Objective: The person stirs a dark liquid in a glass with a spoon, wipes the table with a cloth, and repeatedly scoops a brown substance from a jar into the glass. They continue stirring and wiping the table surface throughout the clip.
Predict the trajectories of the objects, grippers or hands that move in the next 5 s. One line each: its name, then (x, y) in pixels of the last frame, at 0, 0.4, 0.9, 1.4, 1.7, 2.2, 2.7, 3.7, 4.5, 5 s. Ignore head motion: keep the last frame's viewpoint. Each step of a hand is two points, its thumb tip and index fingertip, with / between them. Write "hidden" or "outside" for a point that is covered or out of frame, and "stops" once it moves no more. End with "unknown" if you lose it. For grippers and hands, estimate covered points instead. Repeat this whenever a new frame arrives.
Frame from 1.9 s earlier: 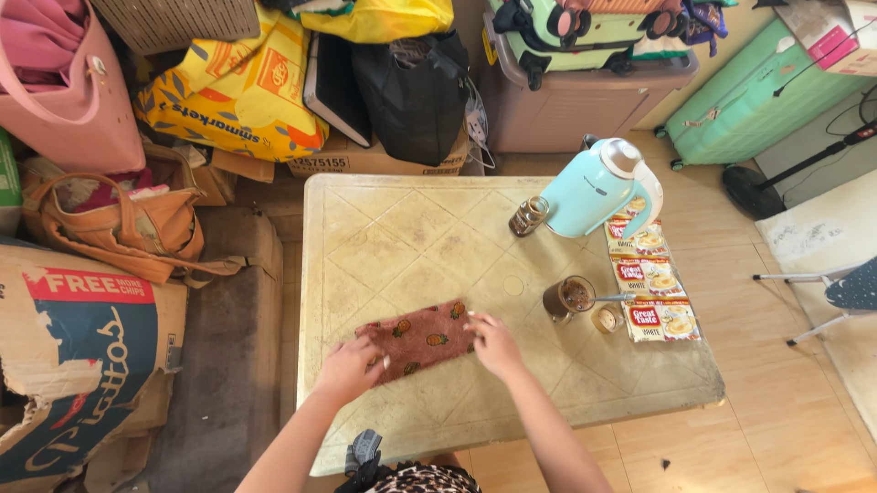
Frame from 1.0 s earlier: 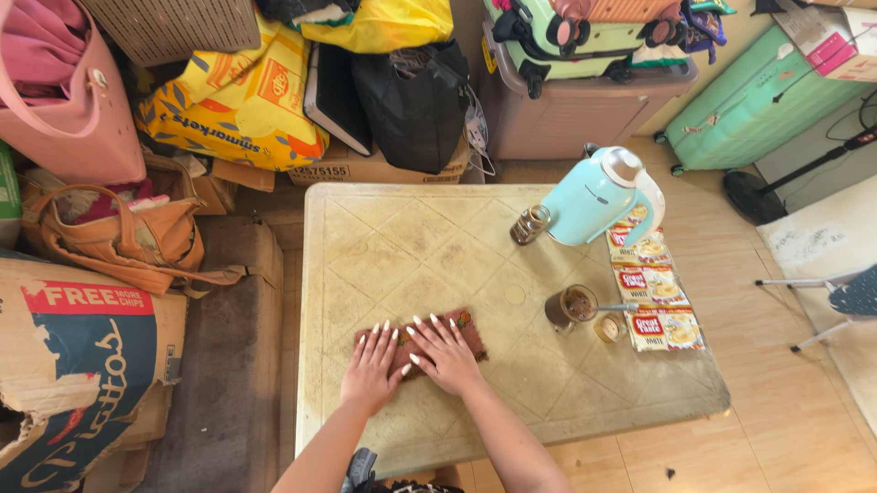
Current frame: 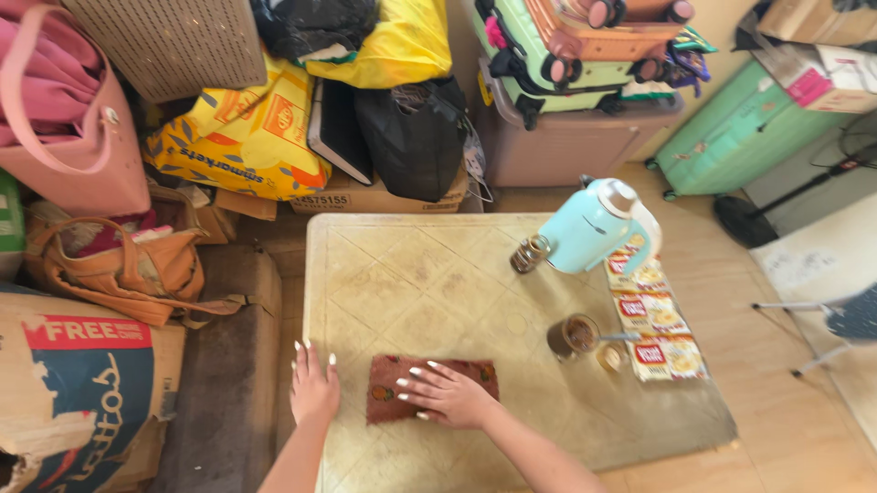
reddish-brown patterned cloth: (432, 389) (414, 358) (367, 276) (347, 238) (340, 271) (356, 379) (472, 410) (582, 404) (598, 401) (598, 401)
left hand: (334, 362)/(310, 343) (328, 364)/(303, 347) (325, 366)/(302, 347) (324, 368)/(301, 350) (320, 366)/(290, 348) (309, 371)/(286, 352) (395, 396)/(383, 364) (502, 342)/(496, 338) (563, 350)/(559, 352) (542, 337)/(544, 339)
right hand: (421, 414)/(402, 392) (387, 381)/(367, 364) (338, 271)/(329, 250) (320, 230)/(315, 211) (310, 276)/(300, 257) (314, 405)/(296, 377) (450, 405)/(448, 377) (602, 358)/(603, 348) (605, 331)/(598, 318) (612, 331)/(607, 326)

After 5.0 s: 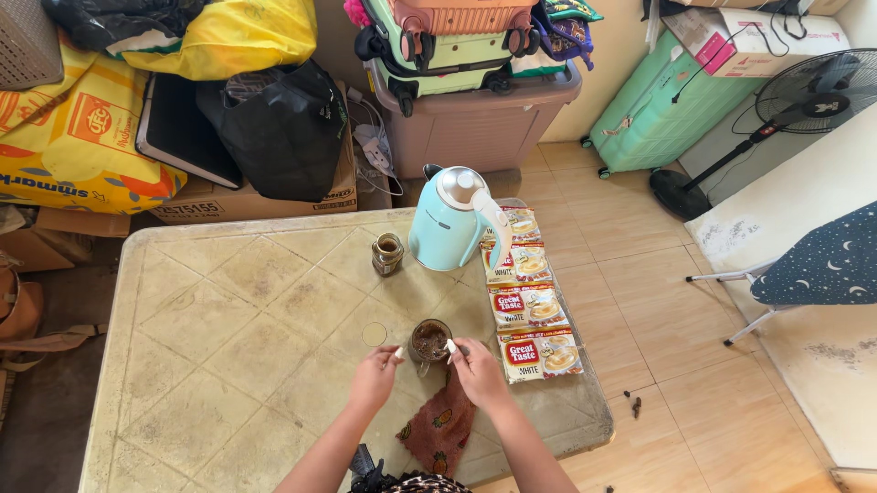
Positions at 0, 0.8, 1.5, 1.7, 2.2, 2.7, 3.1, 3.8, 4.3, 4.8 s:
reddish-brown patterned cloth: (438, 427) (435, 416) (348, 417) (253, 411) (369, 349) (353, 399) (351, 415) stops
small glass coffee jar: (388, 255) (388, 255) (388, 255) (388, 255) (388, 255) (388, 255) (388, 255) (365, 278) (287, 328) (278, 346)
left hand: (396, 356)/(402, 358) (298, 370)/(290, 370) (197, 423)/(185, 403) (202, 429)/(191, 407) (224, 427)/(213, 403) (318, 363)/(313, 345) (382, 287)/(361, 250) (376, 292)/(350, 255) (306, 339)/(266, 307) (299, 369)/(234, 338)
right hand: (454, 350)/(454, 343) (428, 404)/(448, 377) (328, 436)/(340, 407) (241, 444)/(241, 412) (365, 375)/(361, 339) (361, 431)/(333, 411) (404, 402)/(399, 393) (420, 368)/(412, 369) (449, 342)/(420, 372) (450, 342)/(429, 371)

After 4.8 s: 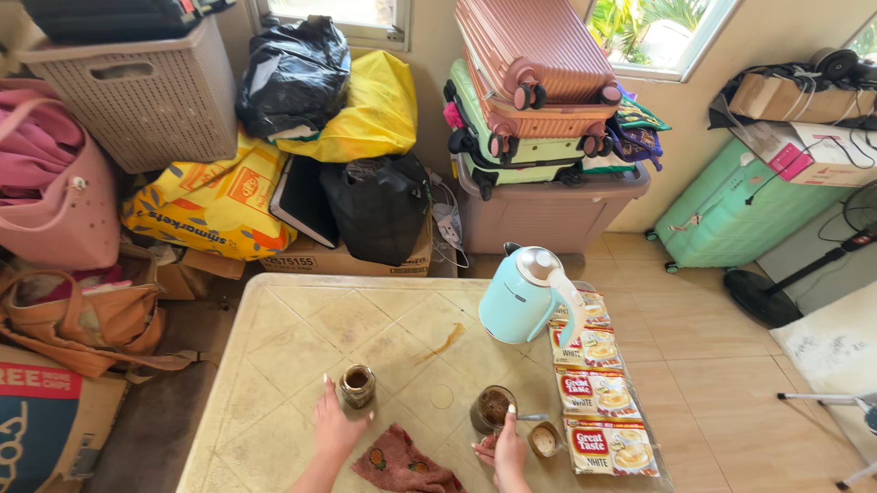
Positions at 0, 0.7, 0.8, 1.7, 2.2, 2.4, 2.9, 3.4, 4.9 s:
small glass coffee jar: (356, 389) (364, 386) (364, 386) (358, 384) (353, 384) (353, 384) (353, 382) (354, 382) (307, 378)
glass mug of coffee: (492, 409) (490, 401) (478, 398) (378, 367) (367, 364) (362, 364) (359, 361) (370, 361) (350, 314)
metal spoon: (529, 418) (521, 412) (508, 406) (396, 356) (376, 351) (371, 350) (376, 346) (381, 343) (370, 304)
left hand: (371, 414)/(322, 375) (357, 461)/(342, 435) (358, 456)/(352, 445) (357, 405)/(343, 364) (353, 402)/(343, 366) (352, 402)/(342, 366) (351, 403)/(341, 366) (353, 403)/(342, 365) (317, 388)/(298, 363)
right hand: (513, 409)/(490, 436) (506, 399)/(492, 427) (493, 396)/(483, 426) (396, 363)/(404, 390) (384, 357)/(403, 379) (378, 357)/(400, 375) (372, 353)/(396, 369) (385, 353)/(405, 373) (374, 419)/(376, 401)

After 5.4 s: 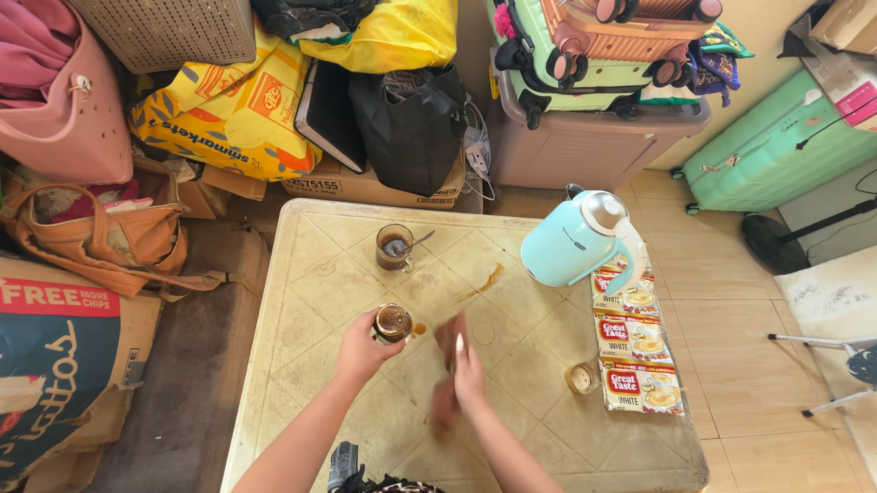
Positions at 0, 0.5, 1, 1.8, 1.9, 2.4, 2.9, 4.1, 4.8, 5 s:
reddish-brown patterned cloth: (448, 373) (407, 334) (419, 354) (500, 289) (497, 286) (451, 294) (397, 328) (389, 369) (387, 409) (453, 398)
small glass coffee jar: (391, 325) (397, 333) (391, 323) (366, 307) (362, 304) (352, 297) stops
left hand: (405, 341)/(387, 310) (407, 358)/(393, 323) (409, 341)/(389, 319) (383, 314)/(355, 294) (380, 312)/(351, 291) (370, 308)/(331, 278) (322, 360)/(282, 332) (292, 369)/(281, 349) (359, 395)/(341, 361) (396, 391)/(381, 358)
right hand: (459, 344)/(455, 330) (422, 316)/(399, 310) (446, 337)/(429, 322) (499, 250)/(514, 239) (490, 260)/(506, 249) (443, 287)/(456, 266) (381, 324)/(385, 299) (388, 353)/(395, 328) (386, 404)/(376, 381) (456, 393)/(445, 368)

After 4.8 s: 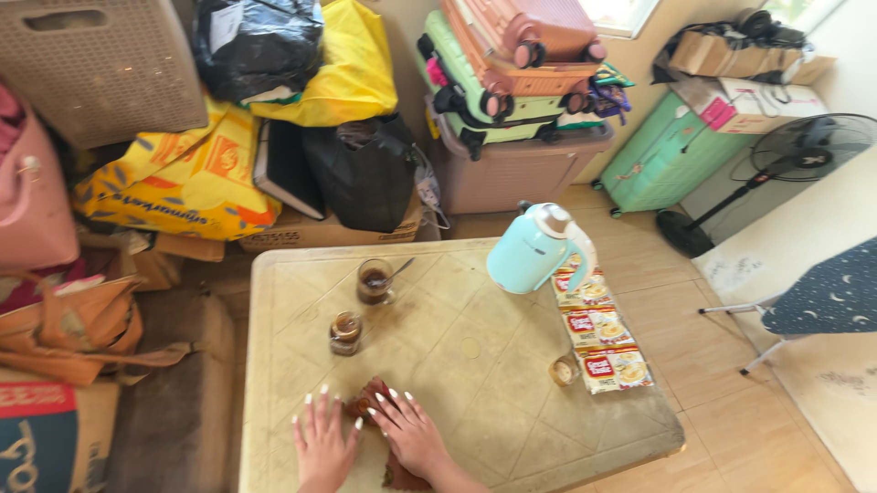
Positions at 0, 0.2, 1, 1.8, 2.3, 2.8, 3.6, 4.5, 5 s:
reddish-brown patterned cloth: (392, 433) (453, 412) (544, 384) (545, 383) (529, 386) (412, 413) outside (500, 420) (509, 370)
left hand: (357, 429)/(334, 398) (395, 418)/(375, 388) (469, 385)/(444, 361) (436, 404)/(418, 377) (325, 423)/(302, 395) (300, 449)/(287, 421) (278, 428)/(268, 408) (417, 431)/(407, 396) (456, 381)/(442, 353)
right hand: (388, 432)/(375, 410) (453, 409)/(439, 387) (530, 384)/(526, 360) (531, 386)/(530, 359) (515, 375)/(526, 352) (398, 402)/(411, 375) outside/(257, 472) (504, 423)/(504, 390) (505, 377)/(507, 346)

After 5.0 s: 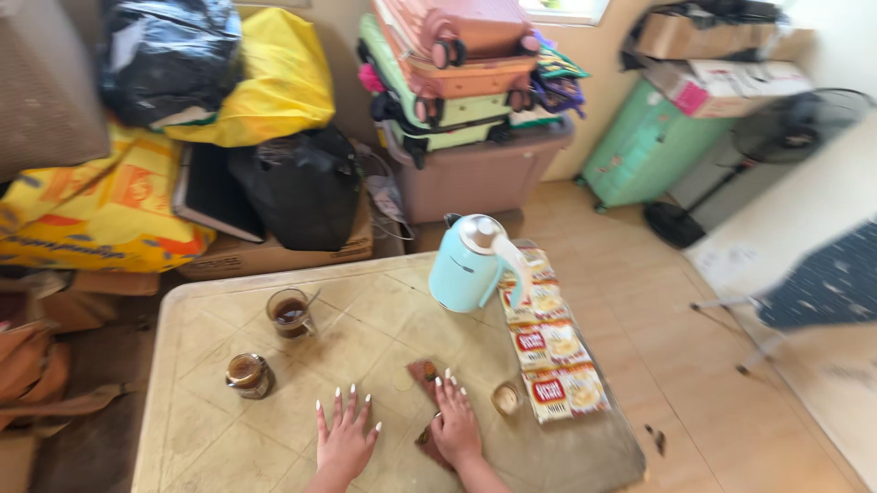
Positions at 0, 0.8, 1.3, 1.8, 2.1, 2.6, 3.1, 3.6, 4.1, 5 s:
reddish-brown patterned cloth: (434, 411) (446, 384) (446, 394) (457, 400) (457, 400) (457, 400) (444, 398) (400, 446) (409, 400) (252, 382)
small glass coffee jar: (249, 375) (249, 375) (252, 372) (315, 381) (347, 400) (376, 418) (388, 393) (393, 392) (314, 405) (151, 454)
left hand: (377, 427)/(365, 395) (274, 393)/(206, 379) (278, 375)/(208, 368) (337, 390)/(282, 365) (364, 412)/(321, 380) (391, 431)/(366, 403) (406, 407)/(379, 378) (410, 408)/(387, 376) (336, 415)/(304, 392) (173, 461)/(141, 434)
right hand: (440, 414)/(441, 379) (456, 382)/(451, 351) (452, 394)/(451, 360) (406, 402)/(401, 375) (365, 415)/(366, 374) (406, 402)/(410, 366) (448, 374)/(444, 360) (409, 378)/(379, 380) (411, 372)/(405, 363) (248, 392)/(254, 362)

